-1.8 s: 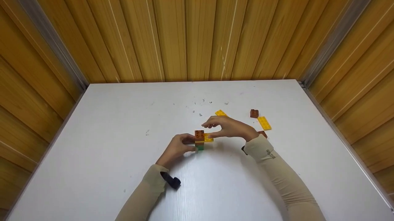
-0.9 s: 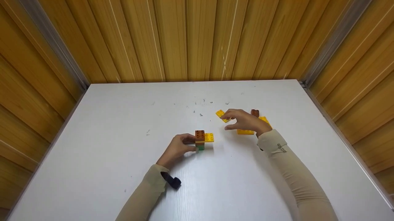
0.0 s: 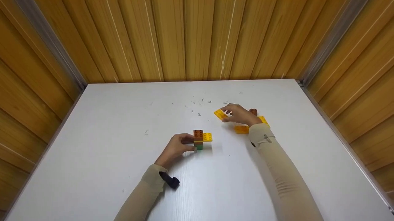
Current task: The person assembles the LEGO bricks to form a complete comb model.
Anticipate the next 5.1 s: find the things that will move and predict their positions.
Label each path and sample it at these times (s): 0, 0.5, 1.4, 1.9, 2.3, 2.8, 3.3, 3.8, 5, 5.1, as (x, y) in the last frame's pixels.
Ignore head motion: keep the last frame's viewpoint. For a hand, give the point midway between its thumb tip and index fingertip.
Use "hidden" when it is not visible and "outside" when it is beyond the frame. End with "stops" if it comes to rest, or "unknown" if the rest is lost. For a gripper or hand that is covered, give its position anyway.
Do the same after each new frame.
yellow flat LEGO plate: (221, 115) (221, 115) (220, 117) (218, 121) (218, 123) (218, 125) (216, 125) (214, 125) (206, 128) (206, 129)
right hand: (225, 117) (224, 116) (222, 119) (221, 123) (220, 124) (220, 127) (219, 127) (216, 127) (209, 131) (208, 132)

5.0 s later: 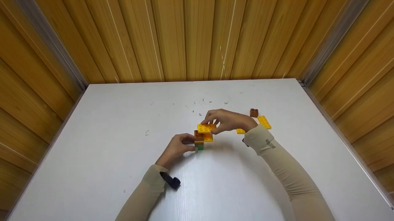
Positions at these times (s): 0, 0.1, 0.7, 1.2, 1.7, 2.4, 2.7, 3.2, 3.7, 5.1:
right hand: (209, 131) (209, 132) (207, 134) (206, 135) (206, 136) (206, 136) (205, 136) (206, 136) (207, 136) (225, 121)

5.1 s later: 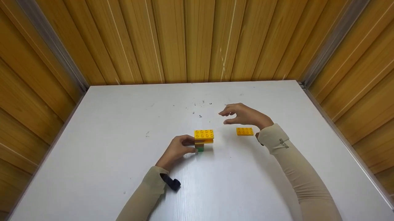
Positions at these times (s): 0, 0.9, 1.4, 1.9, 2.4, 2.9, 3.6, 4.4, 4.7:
brown square LEGO brick: (254, 114) (254, 114) (254, 114) (254, 114) (253, 115) (251, 117) (248, 119) (242, 120) (237, 121)
right hand: (225, 122) (249, 112) (256, 114) (257, 116) (256, 118) (254, 119) (251, 121) (245, 121) (241, 122)

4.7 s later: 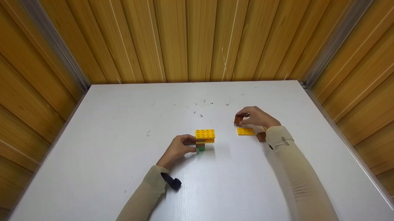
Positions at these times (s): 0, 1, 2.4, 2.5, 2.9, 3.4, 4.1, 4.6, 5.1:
brown square LEGO brick: (238, 120) (224, 120) (210, 123) (209, 124) (205, 127) (201, 130) stops
right hand: (242, 122) (228, 123) (213, 126) (212, 127) (208, 129) (204, 133) stops

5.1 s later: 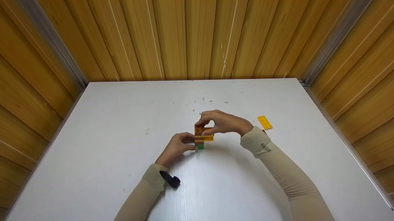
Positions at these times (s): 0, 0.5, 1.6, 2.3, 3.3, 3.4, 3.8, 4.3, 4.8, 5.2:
right hand: (203, 134) (203, 133) (204, 132) (215, 127) (233, 124) (235, 124) (241, 125) (245, 128) (247, 132) (246, 132)

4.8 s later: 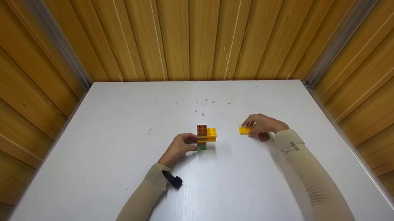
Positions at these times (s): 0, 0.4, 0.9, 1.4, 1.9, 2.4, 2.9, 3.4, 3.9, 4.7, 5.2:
yellow flat LEGO plate: (247, 130) (246, 130) (246, 130) (243, 129) (240, 127) (235, 124) (231, 122) (227, 122) (222, 123) (214, 123) (209, 124)
right hand: (249, 133) (248, 134) (247, 133) (244, 132) (242, 129) (236, 128) (231, 126) (227, 125) (222, 126) (215, 127) (210, 128)

